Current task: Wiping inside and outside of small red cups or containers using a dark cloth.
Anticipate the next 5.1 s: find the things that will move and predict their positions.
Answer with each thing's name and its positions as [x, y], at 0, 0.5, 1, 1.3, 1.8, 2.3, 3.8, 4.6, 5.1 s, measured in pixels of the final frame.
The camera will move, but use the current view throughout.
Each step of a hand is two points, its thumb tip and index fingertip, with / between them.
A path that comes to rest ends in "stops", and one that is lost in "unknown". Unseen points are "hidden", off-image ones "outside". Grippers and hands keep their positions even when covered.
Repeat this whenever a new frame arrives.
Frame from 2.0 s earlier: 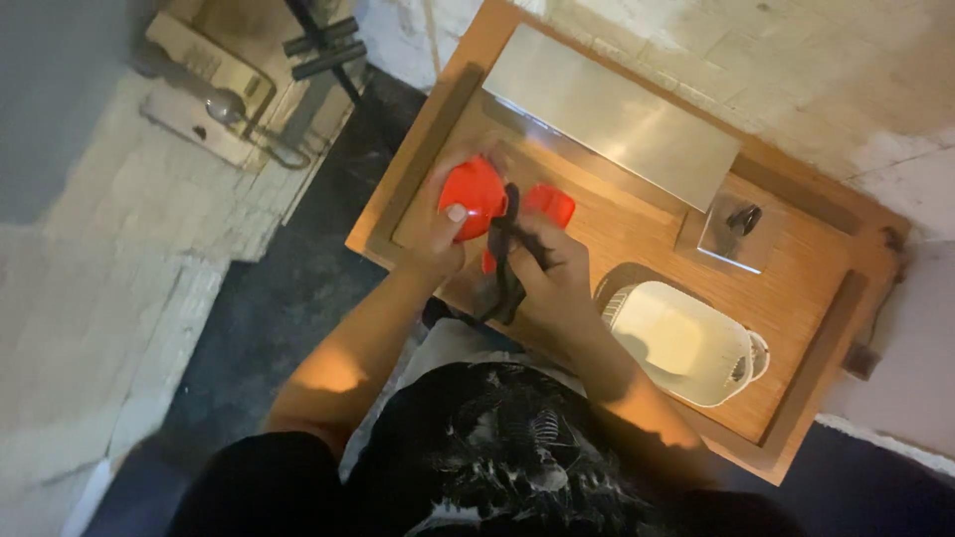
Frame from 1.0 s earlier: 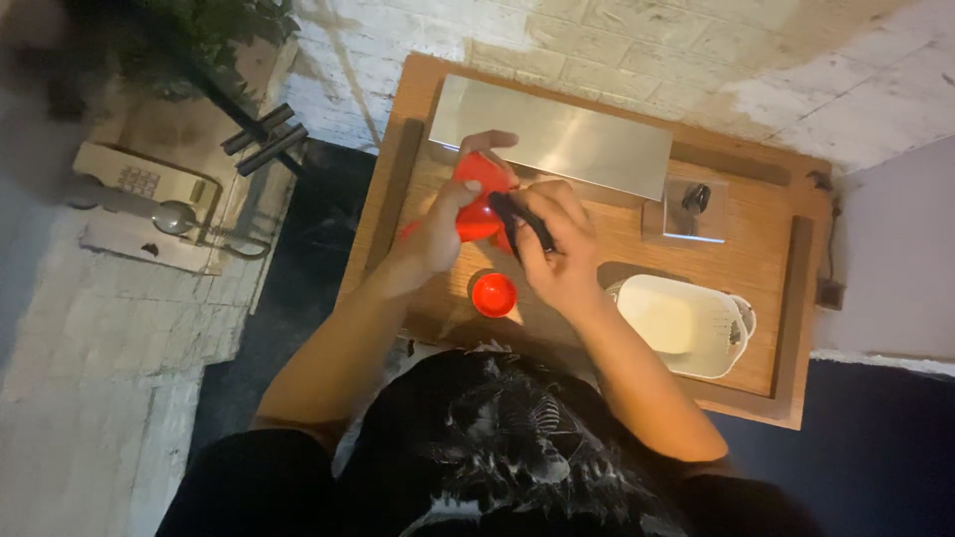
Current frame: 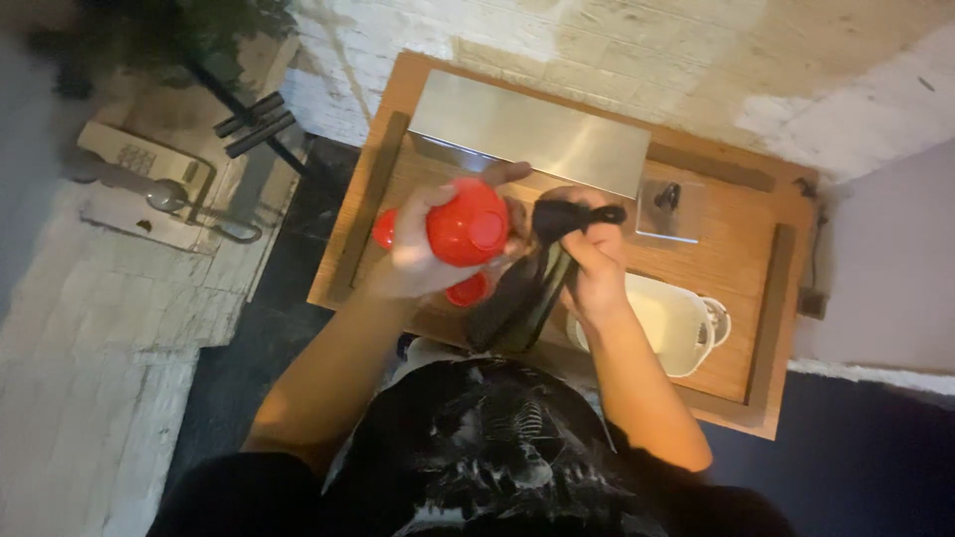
dark cloth: [537, 268] [552, 270] [465, 288] [392, 288] [320, 259] [299, 226] [387, 257] [420, 281] [386, 278]
small round red bowl: [467, 222] [476, 251] [209, 355] [92, 374] outside outside [95, 243] [137, 239] [158, 238]
left hand: [445, 186]/[526, 173] [415, 232]/[461, 211] [313, 316]/[363, 260] [247, 334]/[284, 264] [227, 278]/[245, 208] [246, 197]/[268, 175] [349, 199]/[382, 187] [281, 232]/[324, 211] [253, 271]/[298, 245]
right hand: [566, 233]/[555, 201] [571, 239]/[558, 212] [445, 271]/[445, 249] [378, 271]/[374, 253] [302, 252]/[298, 230] [299, 227]/[277, 190] [393, 246]/[384, 220] [421, 246]/[418, 250] [414, 257]/[391, 241]

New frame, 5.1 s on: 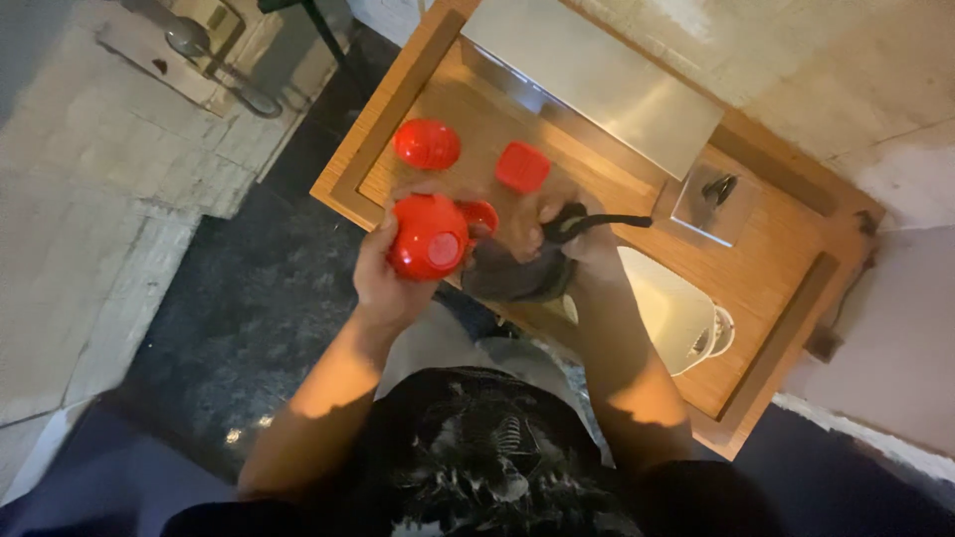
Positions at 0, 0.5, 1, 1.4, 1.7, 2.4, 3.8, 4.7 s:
dark cloth: [534, 260] [588, 270] [575, 287] [569, 289] [573, 288] [585, 291] [662, 227] [674, 227]
small round red bowl: [427, 236] [488, 224] [499, 243] [476, 251] stops
small round red bowl: [427, 145] [427, 145] [427, 145] [427, 145] [432, 189] [395, 203] [913, 309] [625, 291]
left hand: [385, 213]/[431, 190] [477, 232]/[453, 212] [509, 269]/[519, 234] [501, 241]/[504, 200] [448, 236]/[438, 166] [448, 251]/[435, 192] [615, 246]/[642, 210] [492, 225]/[539, 224]
right hand: [576, 246]/[547, 217] [600, 235]/[595, 222] [584, 257]/[582, 251] [583, 252]/[585, 247] [601, 249]/[600, 247] [607, 247]/[610, 244] [643, 297]/[684, 231] [651, 239]/[685, 195]

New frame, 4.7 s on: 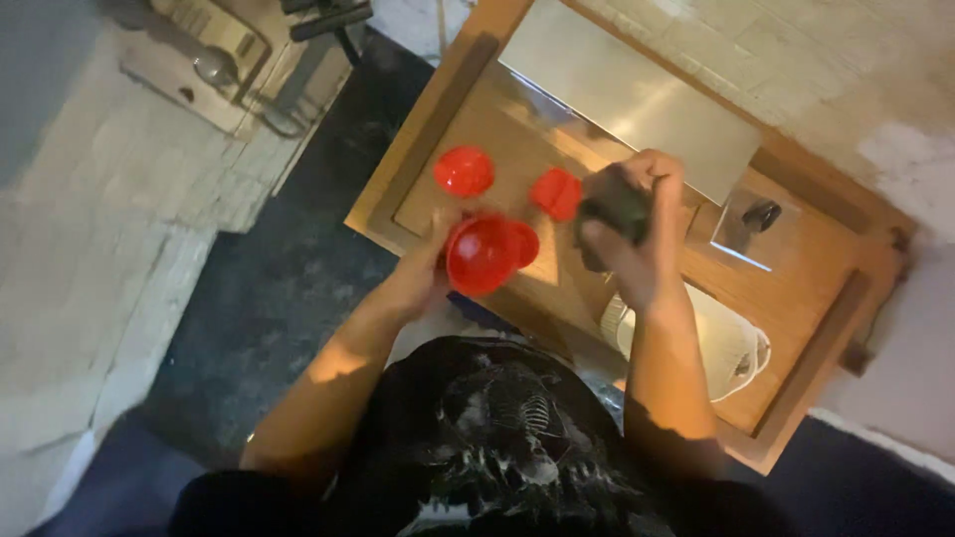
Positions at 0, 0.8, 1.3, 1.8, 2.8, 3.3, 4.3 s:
dark cloth: [612, 213] [472, 270] [470, 261] [471, 248] [581, 207] [600, 286] [636, 256]
small round red bowl: [483, 254] [470, 211] [470, 216] [459, 223] [532, 250] [534, 248] [635, 193]
left hand: [439, 211]/[491, 212] [467, 219]/[500, 200] [470, 209]/[495, 204] [461, 211]/[493, 211] [522, 227]/[568, 221] [527, 201]/[569, 211] [617, 245]/[643, 156]
right hand: [589, 225]/[624, 181] [479, 259]/[506, 213] [470, 266]/[481, 240] [475, 252]/[485, 215] [594, 222]/[625, 178] [622, 288]/[653, 260] [650, 242]/[642, 196]

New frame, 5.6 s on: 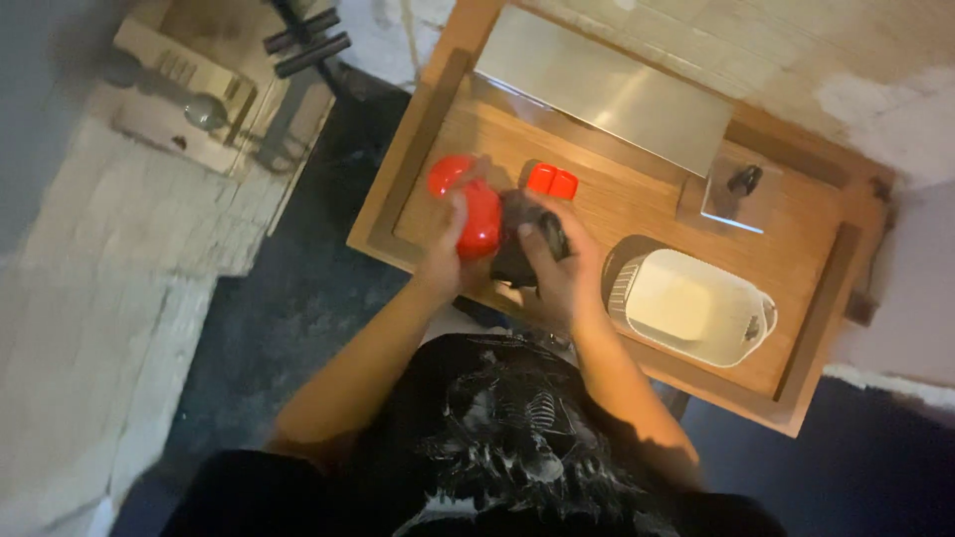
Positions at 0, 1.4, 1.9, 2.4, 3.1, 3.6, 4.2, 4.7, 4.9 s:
dark cloth: [525, 239] [573, 251] [548, 250] [512, 241] [562, 248] [682, 261] [524, 258] [485, 238] [492, 234]
small round red bowl: [476, 221] [528, 254] [514, 282] [473, 253] [519, 186] [645, 206] [456, 232] [438, 225] [449, 226]
left hand: [451, 194]/[482, 171] [503, 219]/[549, 212] [509, 263]/[514, 234] [470, 210]/[505, 204] [519, 204]/[529, 200] [659, 227]/[633, 182] [465, 241]/[429, 220] [455, 231]/[436, 180] [452, 217]/[458, 193]
right hand: [522, 231]/[528, 199] [559, 271]/[553, 239] [537, 259]/[535, 222] [504, 266]/[499, 230] [579, 229]/[586, 197] [683, 251]/[695, 223] [515, 258]/[514, 219] [487, 254]/[481, 210] [494, 240]/[492, 198]

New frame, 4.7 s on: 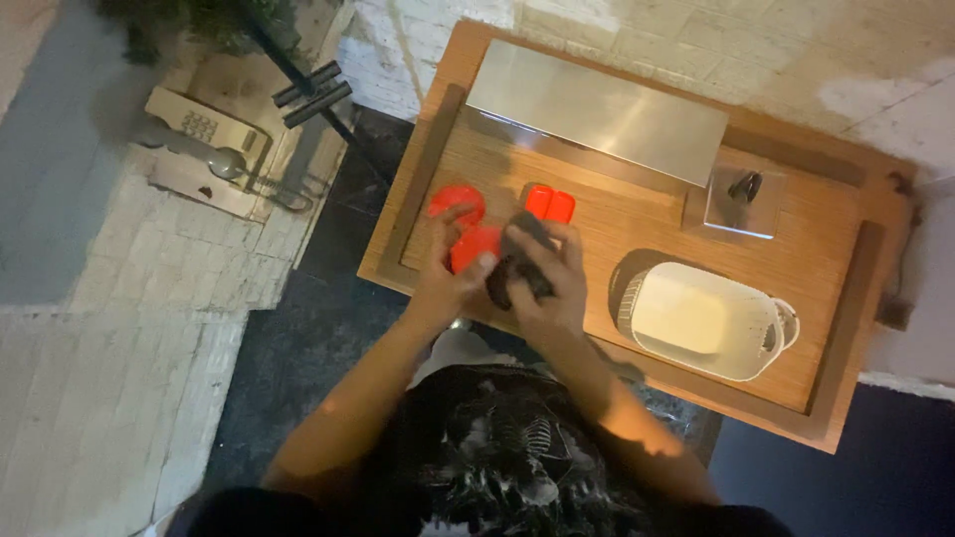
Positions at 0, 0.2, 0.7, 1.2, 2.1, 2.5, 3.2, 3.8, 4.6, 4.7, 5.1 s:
dark cloth: [521, 260] [527, 256] [553, 262] [718, 274] [638, 252] [644, 239] [670, 269] [681, 265] [633, 224] [630, 224] [677, 224]
small round red bowl: [475, 249] [484, 249] [521, 237] [651, 256] [595, 263] [619, 240] [635, 243] [650, 275] [579, 225] [578, 207] [615, 240]
left hand: [491, 254]/[470, 207] [487, 241]/[491, 217] [532, 234]/[538, 210] [649, 263]/[649, 238] [597, 252]/[593, 225] [615, 265]/[600, 211] [598, 231]/[592, 216] [613, 274]/[619, 246] [554, 216]/[545, 207] [559, 208]/[537, 186] [597, 227]/[583, 203]
right hand: [523, 275]/[515, 233] [529, 262]/[526, 221] [547, 272]/[546, 231] [710, 281]/[743, 249] [623, 265]/[639, 229] [634, 236]/[653, 204] [655, 268]/[677, 237] [669, 283]/[678, 233] [617, 237]/[635, 186] [609, 226]/[638, 184] [653, 239]/[678, 197]

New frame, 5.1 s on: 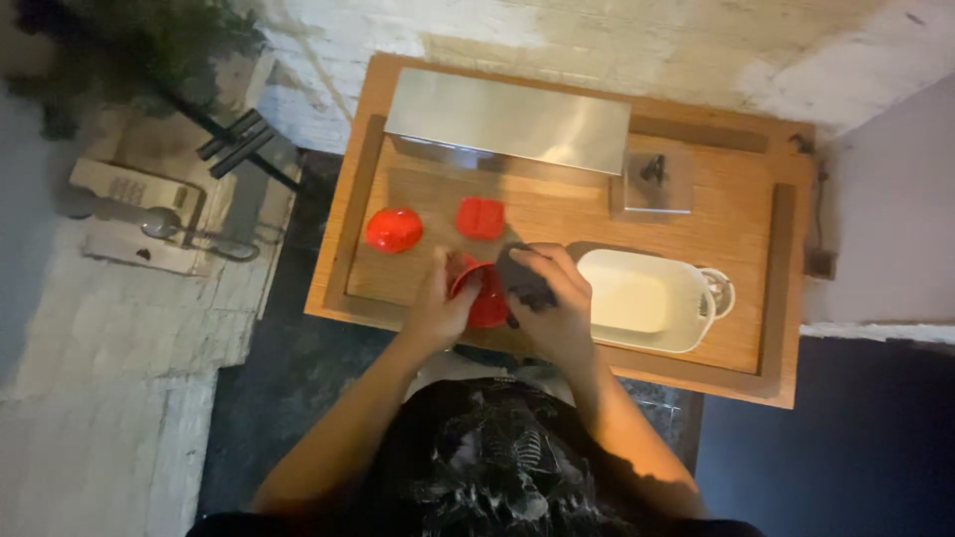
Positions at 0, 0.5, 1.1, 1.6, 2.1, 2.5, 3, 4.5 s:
dark cloth: [525, 277] [605, 273] [540, 307] [525, 303] [504, 291] [502, 302] [500, 290] [537, 335]
small round red bowl: [483, 294] [557, 298] [428, 297] [460, 285] [483, 287] stops
small round red bowl: [394, 230] [394, 230] [394, 230] [394, 230] [360, 191] [362, 159] [369, 180] [553, 300]
left hand: [475, 277]/[460, 255] [544, 306]/[526, 280] [423, 297]/[412, 298] [453, 282]/[443, 274] [419, 264]/[385, 219] [405, 185]/[384, 148] [401, 199]/[394, 178] [520, 290]/[556, 284]
right hand: [511, 292]/[518, 255] [585, 274]/[602, 245] [524, 297]/[534, 276] [517, 286]/[530, 271] [498, 275]/[513, 257] [498, 283]/[514, 273] [499, 272]/[513, 261] [527, 355]/[524, 328]

